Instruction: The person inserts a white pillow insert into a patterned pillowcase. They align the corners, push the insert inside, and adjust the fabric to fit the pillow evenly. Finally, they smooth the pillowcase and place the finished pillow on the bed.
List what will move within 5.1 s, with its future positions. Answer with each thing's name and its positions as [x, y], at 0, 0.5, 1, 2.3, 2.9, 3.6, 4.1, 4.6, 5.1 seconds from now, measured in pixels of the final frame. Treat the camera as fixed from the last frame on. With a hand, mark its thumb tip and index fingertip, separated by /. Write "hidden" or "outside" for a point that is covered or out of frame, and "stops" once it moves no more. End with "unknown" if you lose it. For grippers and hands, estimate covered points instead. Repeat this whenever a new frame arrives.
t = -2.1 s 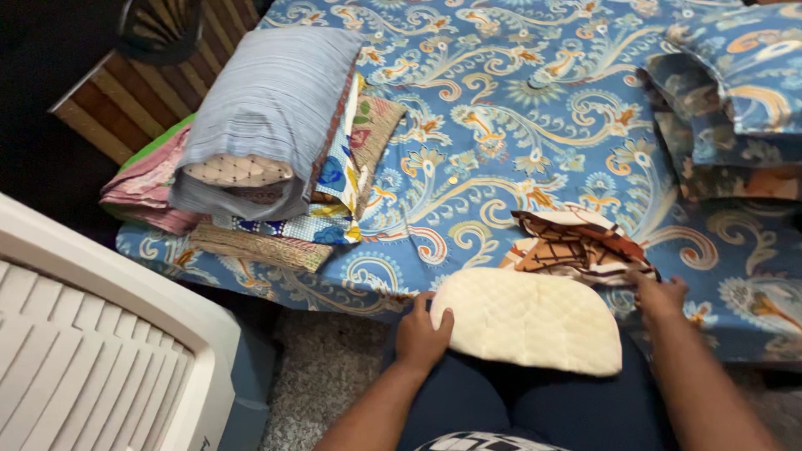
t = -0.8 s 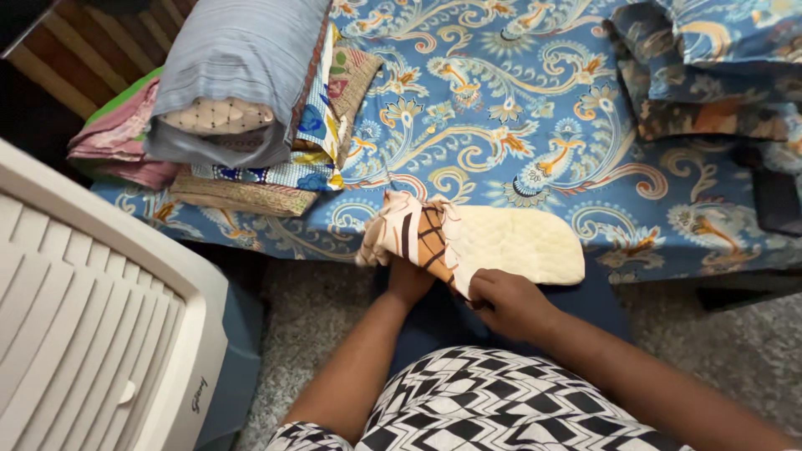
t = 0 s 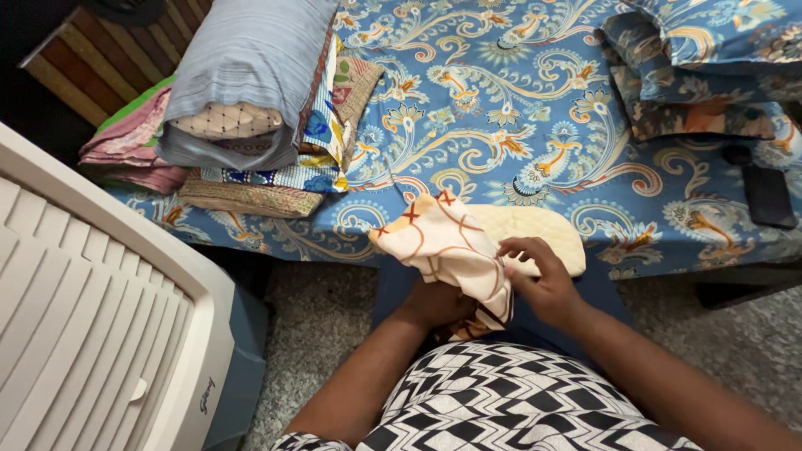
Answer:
orange and cream patterned pillowcase: [449, 253] [512, 253] [512, 256] [504, 279] [511, 224] [518, 178] [490, 266] stops
left hand: [479, 299]/[476, 292] [460, 276]/[466, 270] [451, 285]/[459, 285] [496, 238]/[489, 223] [392, 172]/[381, 191] [392, 207]/[394, 201] [399, 281]/[395, 290] [395, 287]/[394, 269] [390, 321]/[399, 284]
right hand: [505, 271]/[501, 246] [578, 232]/[573, 231] [563, 234]/[572, 232] [517, 269]/[526, 229] [628, 230]/[631, 186] [645, 166]/[666, 137] [589, 266]/[581, 274] [593, 268]/[585, 275] [580, 326]/[585, 330]

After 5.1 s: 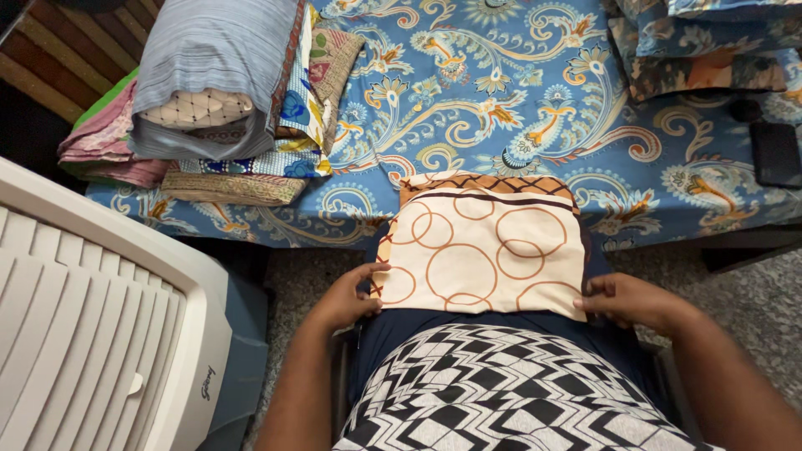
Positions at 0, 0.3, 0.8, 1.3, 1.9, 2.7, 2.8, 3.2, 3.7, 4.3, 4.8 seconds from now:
orange and cream patterned pillowcase: [482, 248] [481, 246] [490, 241] [493, 242] [501, 218] [521, 210] [508, 213] [497, 250] [495, 247] [496, 249] [489, 250]
left hand: [382, 307]/[391, 268] [373, 299]/[381, 267] [366, 256]/[379, 243] [420, 306]/[428, 298] [387, 244]/[385, 250] [366, 116]/[365, 118] [379, 124]/[378, 127] [465, 215]/[462, 186] [431, 217]/[417, 194] [474, 241]/[472, 209] [462, 253]/[460, 217]
right hand: [577, 304]/[584, 307] [578, 304]/[587, 313] [639, 241]/[624, 226] [610, 269]/[606, 252] [675, 219]/[669, 222] [722, 69]/[721, 71] [644, 79]/[646, 83] [470, 218]/[473, 193] [539, 202]/[569, 181] [485, 253]/[480, 218] [497, 253]/[500, 216]

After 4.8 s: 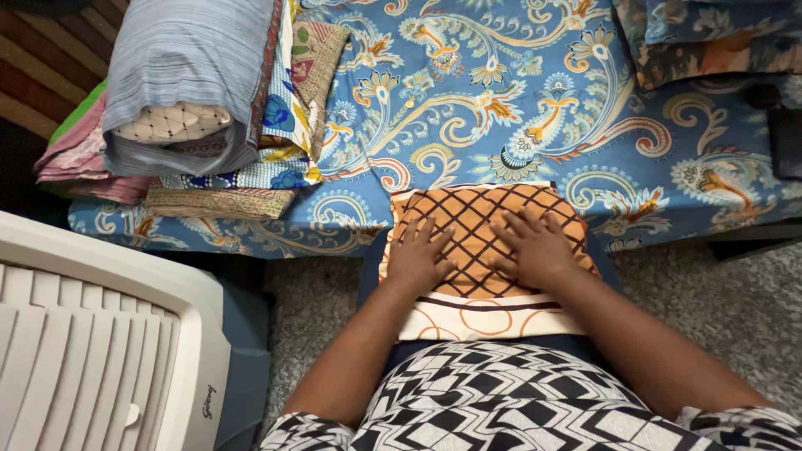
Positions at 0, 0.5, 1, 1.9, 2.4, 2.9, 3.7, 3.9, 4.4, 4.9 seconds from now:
orange and cream patterned pillowcase: [484, 261] [488, 262] [489, 254] [484, 258] [484, 241] [490, 252] [485, 268] stops
left hand: [456, 265]/[453, 228] [430, 279]/[404, 225] [415, 303]/[389, 251] [416, 337]/[409, 307] [402, 276]/[403, 274] [378, 254]/[381, 261] [394, 236]/[383, 223] [427, 249]/[421, 230] [465, 286]/[464, 244] [467, 290]/[475, 250]
right hand: [491, 264]/[493, 224] [534, 280]/[552, 217] [573, 291]/[599, 235] [551, 330]/[547, 300] [573, 272]/[574, 267] [631, 245]/[631, 242] [566, 241]/[571, 213] [530, 259]/[531, 241] [496, 253]/[504, 250] [504, 244]/[511, 246]

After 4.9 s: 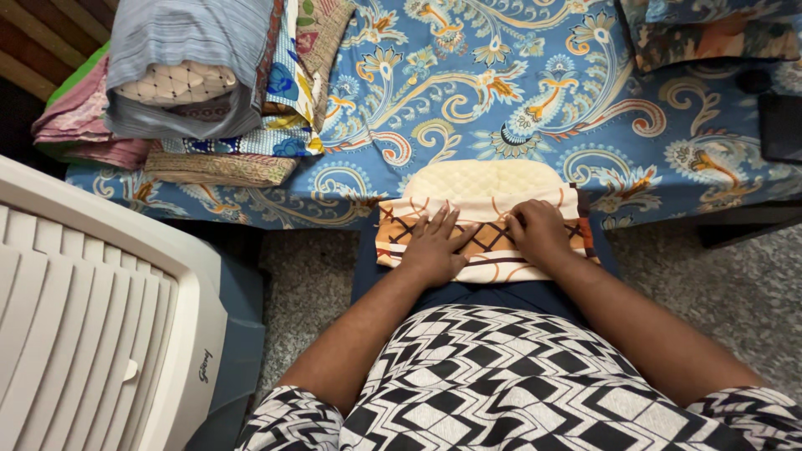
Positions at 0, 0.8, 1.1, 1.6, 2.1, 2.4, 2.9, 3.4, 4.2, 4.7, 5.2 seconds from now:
left hand: [469, 262]/[478, 223] [464, 262]/[473, 225] [465, 261]/[472, 225] [464, 254]/[465, 215] [365, 215]/[369, 215] [378, 220]/[383, 222] [370, 209]/[375, 204] [381, 212]/[382, 198] [432, 233]/[424, 201] [452, 245]/[453, 220] [456, 249]/[458, 247]
right hand: [507, 218]/[514, 220] [494, 234]/[494, 232] [503, 235]/[505, 227] [571, 204]/[571, 201] [639, 210]/[643, 206] [576, 213]/[580, 223] [590, 202]/[589, 210] [594, 205]/[596, 209] [488, 232]/[488, 217] [455, 241]/[454, 233] [462, 230]/[460, 236]

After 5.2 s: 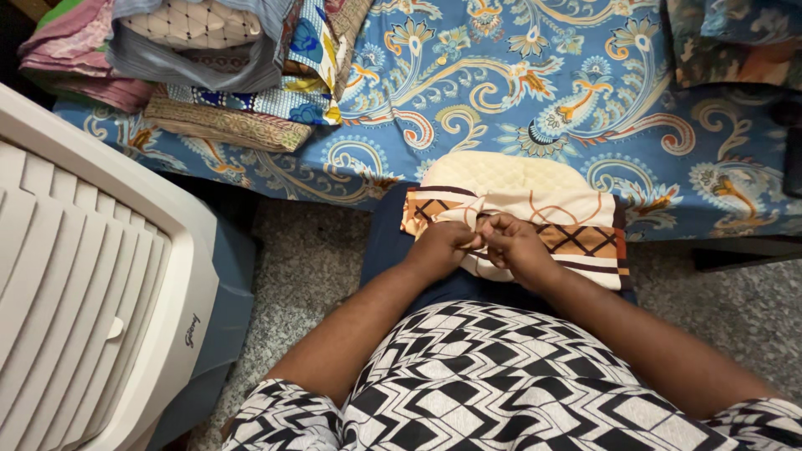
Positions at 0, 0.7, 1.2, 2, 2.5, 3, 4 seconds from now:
right hand: [484, 229]/[481, 234] [490, 240]/[491, 246] [498, 235]/[493, 232] [496, 241]/[486, 243] [493, 243]/[490, 245] [495, 252]/[489, 236] [498, 237]/[490, 244]

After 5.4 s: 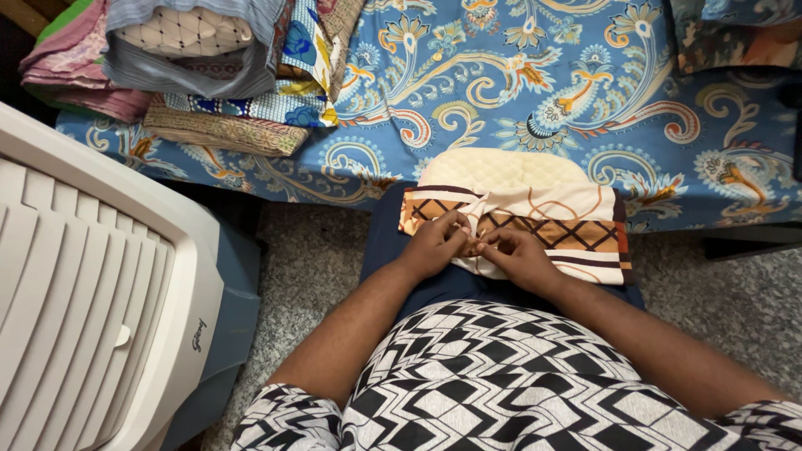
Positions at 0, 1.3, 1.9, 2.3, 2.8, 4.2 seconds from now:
left hand: [465, 232]/[466, 230] [412, 204]/[397, 185] [415, 223]/[426, 205] [410, 225]/[426, 218] [397, 214]/[399, 205] [392, 202]/[386, 190]
right hand: [482, 250]/[480, 250] [590, 239]/[602, 234] [609, 259]/[613, 251] [614, 254]/[617, 248] [633, 237]/[638, 218] [619, 229]/[637, 194]

